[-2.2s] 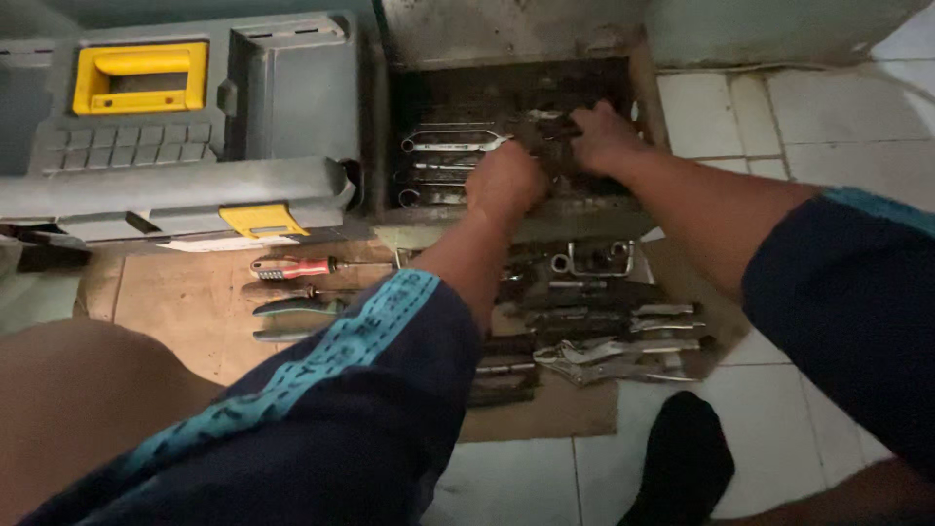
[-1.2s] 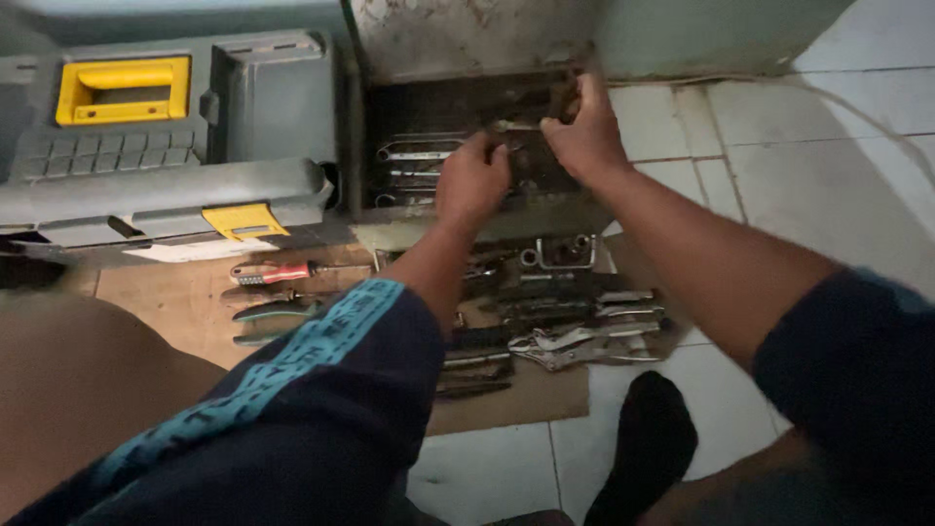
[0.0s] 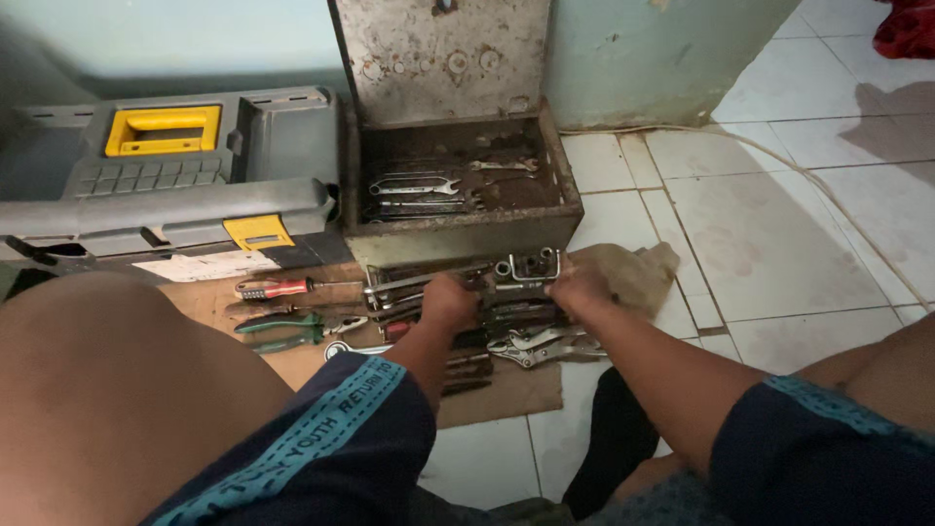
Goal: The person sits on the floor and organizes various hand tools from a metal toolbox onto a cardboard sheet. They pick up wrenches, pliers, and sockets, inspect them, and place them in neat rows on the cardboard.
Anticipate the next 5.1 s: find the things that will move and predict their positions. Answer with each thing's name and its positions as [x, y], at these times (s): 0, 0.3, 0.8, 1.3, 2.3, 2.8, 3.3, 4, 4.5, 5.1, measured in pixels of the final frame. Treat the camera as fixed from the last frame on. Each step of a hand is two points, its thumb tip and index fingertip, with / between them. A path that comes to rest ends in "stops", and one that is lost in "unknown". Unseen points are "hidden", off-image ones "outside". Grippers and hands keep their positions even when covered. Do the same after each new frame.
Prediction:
shiny open-end wrench: hidden hidden hidden hidden [506, 151] [521, 235] [517, 291] [519, 300] stops
left hand: [478, 298]/[469, 295] [479, 293]/[470, 287] [498, 182]/[491, 181] [484, 197]/[475, 201] [480, 178]/[469, 185] [498, 237]/[497, 232] [491, 299]/[491, 288] [492, 274]/[491, 271] [490, 191]/[485, 177] [494, 197]/[478, 195]
right hand: [546, 291]/[554, 294] [549, 290]/[560, 279] [539, 214]/[545, 214] [519, 196]/[526, 189] [501, 166]/[507, 143] [550, 221]/[545, 223] [541, 285]/[545, 284] [550, 279]/[551, 277] [524, 176]/[529, 171] [513, 182]/[509, 165]

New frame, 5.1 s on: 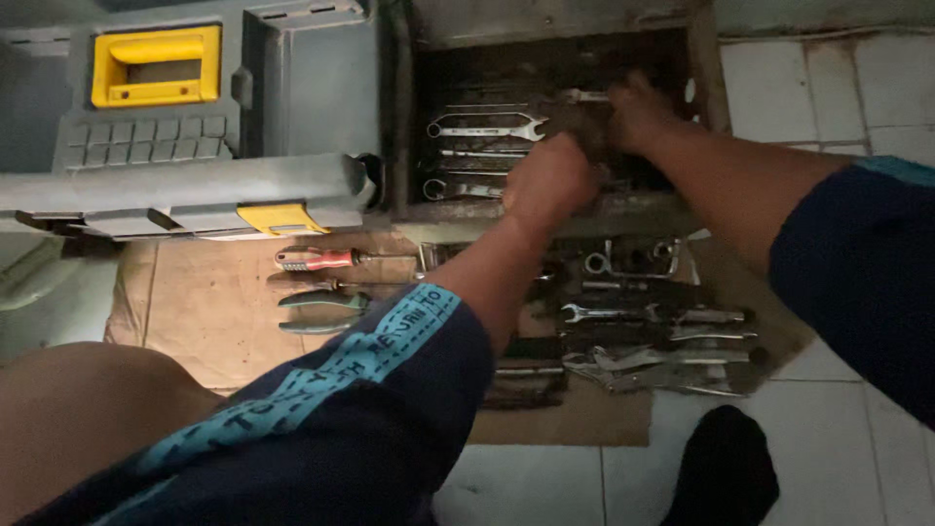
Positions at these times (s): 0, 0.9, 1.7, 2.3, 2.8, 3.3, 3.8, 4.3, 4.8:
tarnished open-end wrench: [596, 96] [591, 113] [634, 240] [608, 275] [604, 273] [610, 279] stops
small thin dark wrench: hidden hidden [624, 122] [624, 122] [624, 122] [624, 122] [624, 122] [599, 115] [582, 110]
left hand: [592, 165]/[568, 155] [594, 177]/[575, 156] [596, 253]/[587, 254] [568, 279]/[544, 262] [544, 263]/[534, 263] [562, 226]/[554, 222] [590, 157]/[580, 147] [587, 164]/[565, 155] [589, 172]/[568, 168]
right hand: [616, 120]/[614, 95] [617, 132]/[616, 111] [664, 215]/[666, 207] [653, 267]/[657, 262] [665, 248]/[664, 260] [689, 235]/[689, 237] [644, 147]/[646, 133] [616, 111]/[621, 97] [599, 134]/[613, 121]

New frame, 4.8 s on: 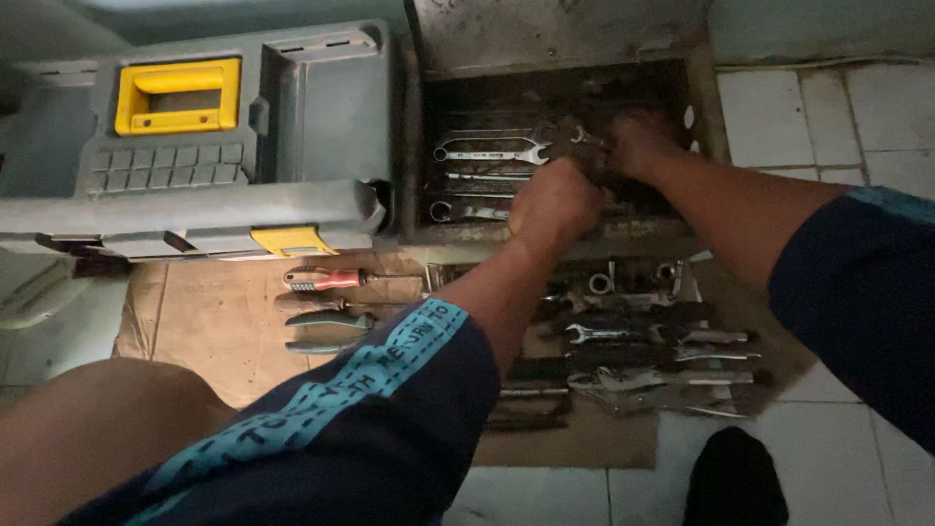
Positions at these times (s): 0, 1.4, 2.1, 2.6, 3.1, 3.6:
small thin dark wrench: [587, 137] [622, 288] [613, 298] [610, 294] [620, 300] [620, 300]
left hand: [598, 199]/[576, 195] [576, 285]/[567, 269] [562, 291]/[557, 275] [558, 283]/[556, 271] [582, 179]/[571, 164] [589, 187]/[582, 177]
right hand: [604, 160]/[617, 148] [659, 278]/[662, 270] [657, 290]/[653, 279] [663, 284]/[658, 273] [722, 205]/[724, 198] [617, 145]/[619, 131]

